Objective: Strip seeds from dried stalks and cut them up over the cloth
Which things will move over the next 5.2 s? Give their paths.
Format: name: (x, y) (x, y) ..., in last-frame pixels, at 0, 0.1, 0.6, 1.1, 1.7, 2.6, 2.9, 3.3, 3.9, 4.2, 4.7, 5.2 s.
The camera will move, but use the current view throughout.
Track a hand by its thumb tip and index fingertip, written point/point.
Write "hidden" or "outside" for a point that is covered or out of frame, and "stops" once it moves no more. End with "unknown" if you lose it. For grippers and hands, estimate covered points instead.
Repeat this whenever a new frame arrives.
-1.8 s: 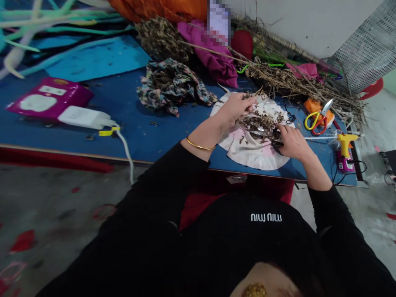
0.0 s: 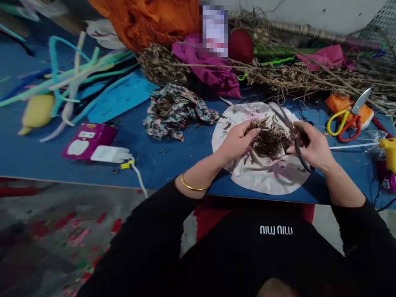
large dark metal scissors: (294, 134) (299, 131) (288, 134) (289, 138) (289, 141) (285, 146) (283, 144) (282, 144) (282, 144) (281, 144) (281, 144) (284, 142)
left hand: (260, 127)/(259, 131) (260, 127)/(258, 132) (260, 124)/(260, 119) unknown
right hand: (285, 146)/(290, 125) (286, 143)/(292, 122) (288, 145)/(291, 126) (285, 152)/(285, 135) (283, 150)/(286, 141) (290, 153)/(283, 143) (288, 154)/(284, 139) (287, 153)/(284, 141) (285, 153)/(284, 140) (286, 153)/(285, 141) (285, 153)/(284, 139) (287, 150)/(285, 137)

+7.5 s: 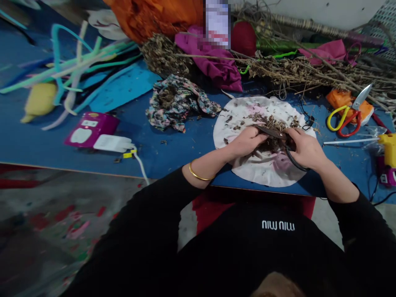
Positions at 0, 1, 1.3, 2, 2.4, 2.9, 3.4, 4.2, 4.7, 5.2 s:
left hand: (270, 135)/(270, 139) (266, 133)/(265, 139) (268, 136)/(267, 143) (268, 131)/(269, 120) (271, 133)/(269, 129) (266, 132)/(261, 140) (267, 131)/(263, 140) (268, 135)/(264, 142) (269, 135)/(264, 142) (268, 131)/(264, 139)

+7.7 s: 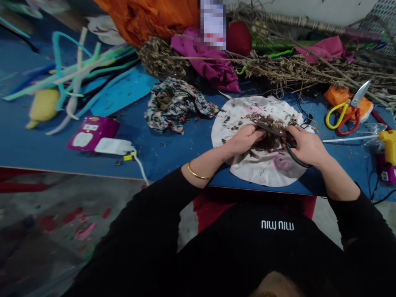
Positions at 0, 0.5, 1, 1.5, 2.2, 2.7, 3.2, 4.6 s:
right hand: (285, 144)/(283, 132) (282, 147)/(281, 135) (285, 145)/(282, 136) (284, 149)/(281, 140) (284, 147)/(281, 134) (283, 146)/(281, 134) (285, 144)/(282, 133) (283, 148)/(280, 136)

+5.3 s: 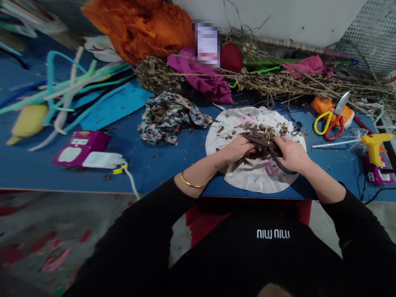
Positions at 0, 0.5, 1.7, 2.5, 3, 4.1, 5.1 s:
left hand: (259, 147)/(256, 151) (259, 147)/(259, 152) (259, 140)/(254, 142) (258, 138)/(257, 145) (258, 140)/(253, 147) (260, 142)/(251, 147) (260, 145)/(252, 151)

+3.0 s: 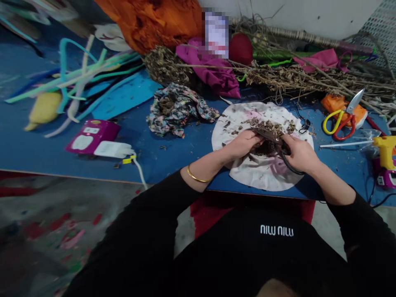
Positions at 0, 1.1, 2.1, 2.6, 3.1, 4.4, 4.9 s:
right hand: (282, 152)/(280, 143) (283, 151)/(280, 142) (281, 152)/(278, 142) (283, 148)/(281, 134) (281, 152)/(278, 136) (282, 151)/(279, 142) (282, 152)/(280, 142)

